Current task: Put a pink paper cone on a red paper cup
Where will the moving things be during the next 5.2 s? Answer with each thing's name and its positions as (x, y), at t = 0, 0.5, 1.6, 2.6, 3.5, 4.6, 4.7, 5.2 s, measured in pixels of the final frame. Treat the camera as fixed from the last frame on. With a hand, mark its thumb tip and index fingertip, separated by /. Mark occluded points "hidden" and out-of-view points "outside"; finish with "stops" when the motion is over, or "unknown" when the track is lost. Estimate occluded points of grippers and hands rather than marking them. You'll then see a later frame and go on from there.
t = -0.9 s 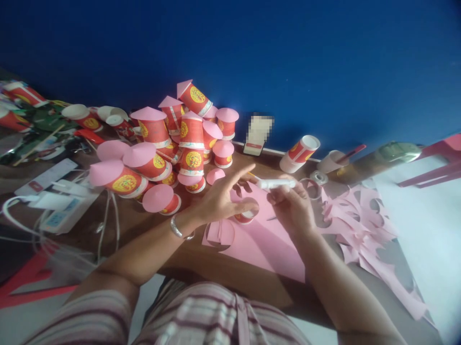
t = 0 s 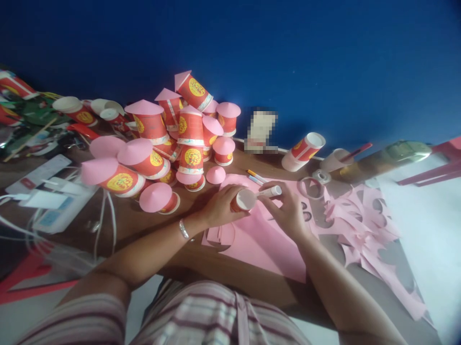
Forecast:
white glue tube: (270, 193) (272, 191) (272, 198) (270, 207) (271, 195) (274, 192) (272, 192) (269, 189)
right hand: (259, 194)/(263, 190) (259, 193)/(262, 191) (261, 198)/(264, 197) (262, 206)/(265, 205) (258, 196)/(265, 195) (261, 192)/(267, 193) (258, 192)/(265, 193) (256, 190)/(263, 190)

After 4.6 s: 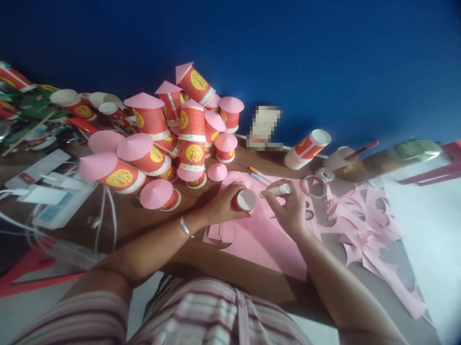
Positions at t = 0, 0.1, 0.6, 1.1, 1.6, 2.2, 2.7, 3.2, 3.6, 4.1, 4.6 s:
white glue tube: (277, 191) (275, 190) (272, 187) (271, 186) (276, 198) (284, 192) (273, 189) (272, 186) (276, 180) (264, 180) (263, 178)
right hand: (263, 190)/(269, 191) (260, 190)/(268, 191) (258, 188)/(266, 188) (259, 186)/(267, 188) (263, 197)/(269, 198) (272, 190)/(277, 191) (260, 190)/(267, 189) (259, 186)/(267, 187) (260, 180)/(269, 184) (250, 181)/(262, 184) (251, 180)/(263, 184)

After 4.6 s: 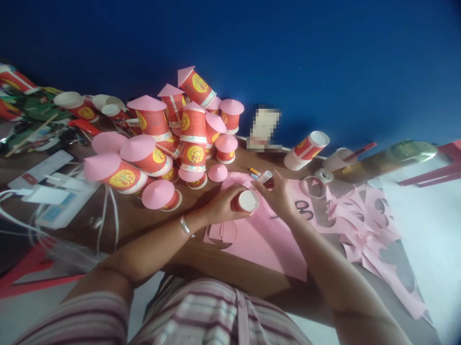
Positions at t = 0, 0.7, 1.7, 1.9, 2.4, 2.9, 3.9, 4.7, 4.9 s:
white glue tube: (264, 178) (276, 186) (279, 187) (279, 186) (281, 188) (278, 193) stops
left hand: (252, 215)/(251, 193) (252, 217)/(248, 187) (248, 216)/(253, 191) (252, 226)/(253, 191) (252, 220)/(255, 194) stops
right hand: (251, 180)/(263, 184) (271, 186)/(272, 185) (276, 184)/(276, 185) (273, 187)/(277, 184) (269, 188)/(274, 189) (262, 194)/(269, 193) stops

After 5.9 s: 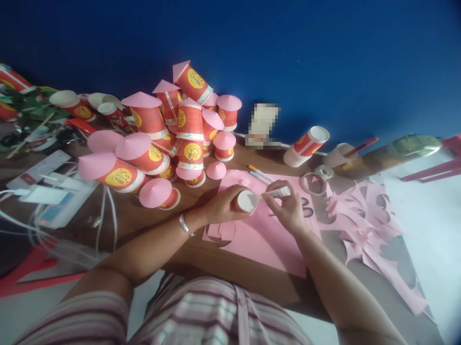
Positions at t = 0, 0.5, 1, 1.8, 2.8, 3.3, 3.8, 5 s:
left hand: (251, 216)/(252, 194) (252, 215)/(252, 194) (251, 218)/(254, 186) (249, 220)/(261, 201) (251, 216)/(260, 194) (250, 216)/(252, 186) (251, 216)/(250, 183) (251, 215)/(248, 184)

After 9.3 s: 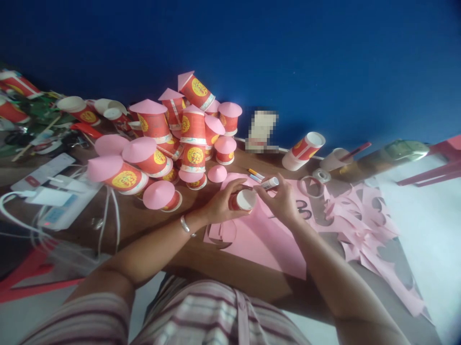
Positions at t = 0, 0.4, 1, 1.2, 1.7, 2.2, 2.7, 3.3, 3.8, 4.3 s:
white glue tube: (269, 184) (278, 183) (271, 186) (271, 186) (279, 187) (277, 186) stops
left hand: (250, 215)/(248, 179) (251, 215)/(249, 179) (250, 216)/(248, 179) (250, 216)/(248, 179) (250, 219)/(248, 178) (248, 217)/(247, 181) (249, 218)/(253, 188) (252, 222)/(259, 192) (251, 223)/(258, 192) (249, 222)/(254, 189)
right hand: (254, 186)/(263, 185) (263, 183)/(269, 185) (256, 188)/(264, 187) (256, 188)/(265, 187) (267, 185)/(271, 187) (267, 186)/(272, 186) (270, 187)/(274, 181) (269, 189)/(272, 184) stops

